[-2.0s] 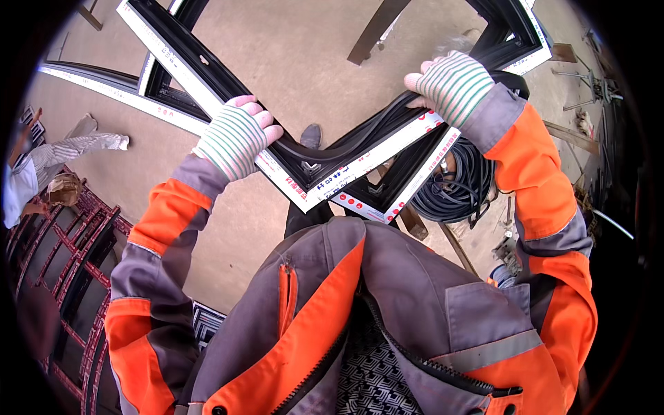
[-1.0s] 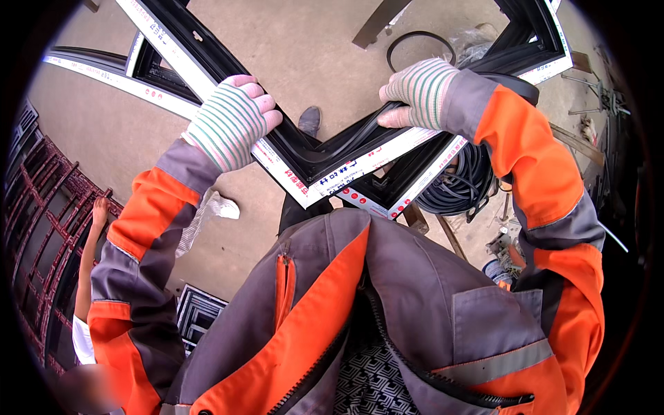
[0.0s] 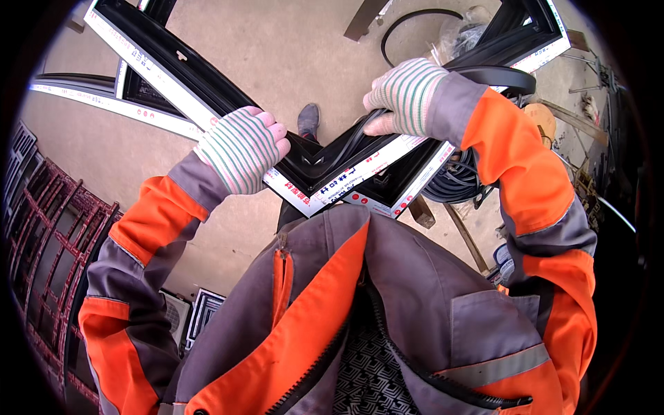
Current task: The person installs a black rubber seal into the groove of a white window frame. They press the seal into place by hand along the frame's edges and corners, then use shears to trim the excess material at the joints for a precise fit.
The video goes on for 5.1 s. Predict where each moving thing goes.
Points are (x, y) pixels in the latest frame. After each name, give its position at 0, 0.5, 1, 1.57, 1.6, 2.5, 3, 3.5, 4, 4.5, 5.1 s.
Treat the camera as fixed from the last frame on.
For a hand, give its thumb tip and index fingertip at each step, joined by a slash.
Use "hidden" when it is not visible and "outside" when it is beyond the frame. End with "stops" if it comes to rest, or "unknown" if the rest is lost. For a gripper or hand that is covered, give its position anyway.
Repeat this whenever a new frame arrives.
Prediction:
white and black window sash frame: (371, 165) (372, 164) (373, 164) (370, 167) (371, 168) (380, 164) (380, 164) (380, 164) (368, 170) (364, 164) (329, 169)
black rubber seal strip: (359, 129) (357, 127) (358, 129) (355, 135) (355, 135) (352, 136) (354, 142) (352, 146) (346, 146) (343, 150) (316, 151)
left hand: (267, 166)/(270, 150) (276, 171)/(282, 157) (286, 178)/(287, 167) (288, 184)/(291, 169) (289, 185)/(292, 169) (290, 184)/(294, 168) (290, 181)/(292, 168) (290, 181)/(292, 169) (289, 183)/(293, 167) (285, 178)/(288, 168) (263, 160)/(267, 156)
right hand: (375, 129)/(382, 110) (371, 129)/(375, 105) (372, 129)/(375, 104) (367, 135)/(373, 113) (367, 136)/(374, 114) (367, 131)/(371, 114) (369, 139)/(373, 122) (367, 143)/(372, 128) (360, 140)/(368, 124) (358, 139)/(369, 127) (334, 149)/(345, 139)

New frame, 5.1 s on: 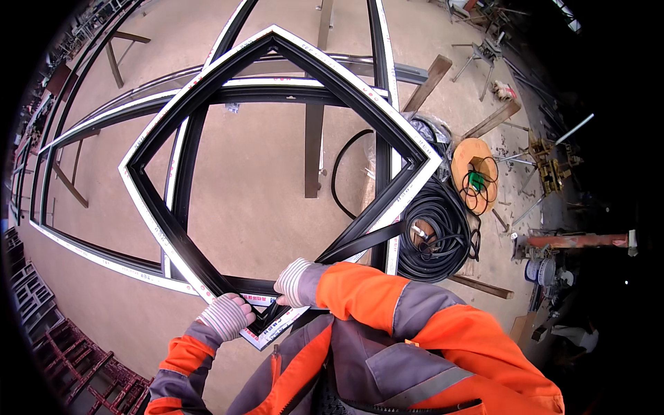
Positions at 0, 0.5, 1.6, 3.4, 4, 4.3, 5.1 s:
white and black window sash frame: (290, 316) (293, 307) (287, 302) (274, 307) (274, 304) (275, 297) (268, 295)
black rubber seal strip: (276, 307) (273, 304) (278, 292) (274, 294) (273, 289) (270, 290) (265, 289)
left hand: (245, 323)/(247, 320) (243, 317)/(247, 313) (222, 307)/(227, 304) outside (208, 271)/(175, 251) (217, 278)/(178, 258) (219, 288)/(181, 272)
right hand: (283, 302)/(292, 292) (280, 297)/(290, 286) (291, 291)/(308, 273) (283, 298)/(305, 283) (284, 296)/(299, 281) (283, 296)/(296, 278) (280, 292)/(288, 277)

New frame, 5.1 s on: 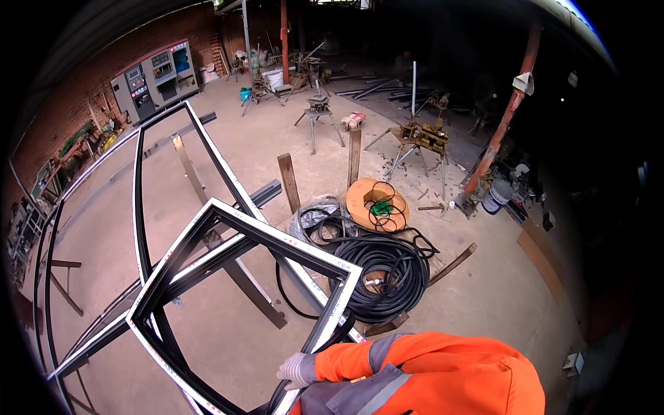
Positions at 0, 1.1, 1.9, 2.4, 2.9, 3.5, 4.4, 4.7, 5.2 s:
white and black window sash frame: (287, 399) (294, 387) (306, 367) (317, 350) (318, 350) (314, 364) (298, 404) stops
black rubber seal strip: (278, 394) (313, 378) (319, 378) (337, 339) (324, 306) (313, 333) (295, 389) stops
left hand: outside outside (290, 393)/(282, 391) (289, 391)/(283, 389) (288, 395)/(282, 392) (294, 389)/(285, 388) outside outside outside
right hand: (288, 389)/(288, 377) (318, 366)/(301, 358) (318, 352)/(321, 352) (369, 316)/(362, 308) (351, 264)/(344, 252) (338, 291)/(328, 280) (297, 375)/(295, 376) (299, 378)/(292, 380) (294, 385)/(292, 383)

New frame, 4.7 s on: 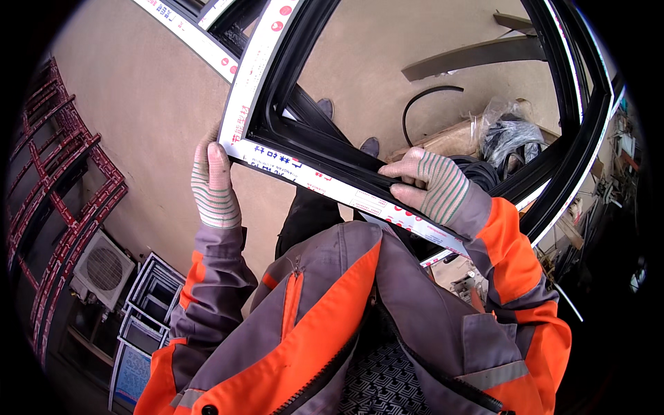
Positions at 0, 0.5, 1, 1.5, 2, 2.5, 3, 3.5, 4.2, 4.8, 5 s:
white and black window sash frame: (342, 193) (336, 191) (333, 190) (334, 191) (328, 189) (328, 188) (325, 188) (326, 188) (320, 191) (315, 193) (312, 191)
black rubber seal strip: (365, 177) (362, 179) (359, 179) (346, 176) (341, 172) (346, 171) (343, 172) (340, 170) (329, 166) (317, 165) (315, 166)
left hand: (211, 142)/(220, 124) (208, 136)/(225, 122) (209, 137)/(237, 113) (210, 138)/(239, 114) (212, 141)/(243, 119) (212, 144)/(239, 123) (212, 144)/(243, 122) (214, 143)/(242, 125) (280, 121)/(232, 87) (262, 124)/(224, 89) (254, 125)/(220, 90)
right hand: (397, 191)/(389, 172) (385, 184)/(387, 177) (379, 184)/(384, 175) (363, 176)/(366, 170) (358, 168)/(359, 161) (364, 168)/(365, 163) (359, 169)/(360, 163) (354, 167)/(356, 163) (347, 164)/(348, 161) (334, 164)/(334, 160) (332, 162)/(332, 158)

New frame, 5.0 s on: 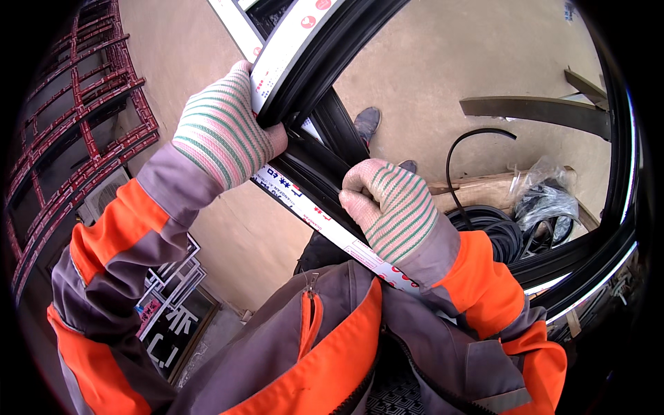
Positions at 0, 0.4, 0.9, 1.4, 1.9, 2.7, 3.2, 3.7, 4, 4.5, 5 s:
white and black window sash frame: (317, 218) (319, 222) (309, 225) (301, 227) (336, 216) (351, 225) stops
black rubber seal strip: (329, 191) (328, 195) (327, 204) (317, 206) (359, 199) (361, 197) (354, 201) (355, 204) (357, 206) (357, 202) (352, 201)
left hand: (275, 126)/(251, 77) (279, 128)/(257, 75) (231, 119)/(242, 96) (244, 182)/(224, 110) (270, 118)/(271, 74) (337, 233)/(380, 139) (343, 210)/(361, 157) (340, 214)/(354, 165) (337, 206)/(348, 172) (334, 206)/(354, 164) (328, 204)/(350, 167)
right hand: (347, 194)/(349, 190) (347, 197)/(349, 191) (345, 202)/(347, 198) (333, 205)/(335, 202) (374, 201)/(377, 196) (375, 193)/(376, 188) (364, 192)/(367, 182) stops

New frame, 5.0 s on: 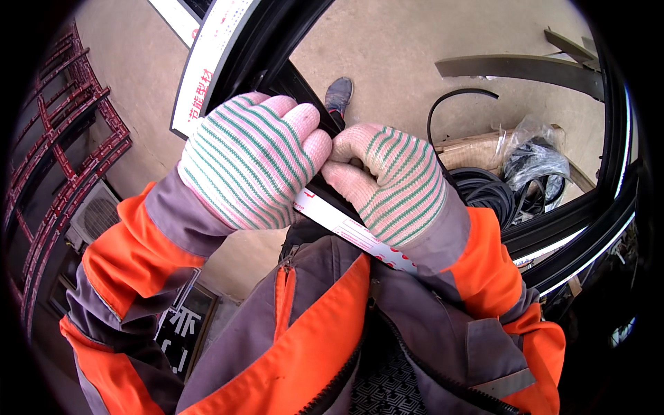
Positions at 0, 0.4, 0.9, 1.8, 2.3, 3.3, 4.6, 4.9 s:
white and black window sash frame: (324, 214) (326, 216) (328, 219) (342, 225) (360, 232) (303, 197) (304, 196) (314, 201)
black rubber seal strip: (322, 182) (356, 192) (364, 200) (359, 199) (380, 211) (278, 151) (303, 163) (308, 168)
left hand: (296, 188)/(315, 143) (298, 186)/(315, 146) (297, 185)/(315, 144) (309, 196)/(333, 163) (354, 209)/(353, 192) (206, 55)/(220, 49) (196, 40)/(225, 49) (193, 38)/(226, 48)
right hand: (332, 171)/(334, 160) (382, 208)/(387, 193) (387, 216)/(395, 210) (380, 210)/(388, 204) (391, 212)/(397, 208) (288, 142)/(296, 121) (252, 110)/(268, 100) (253, 111)/(271, 101)

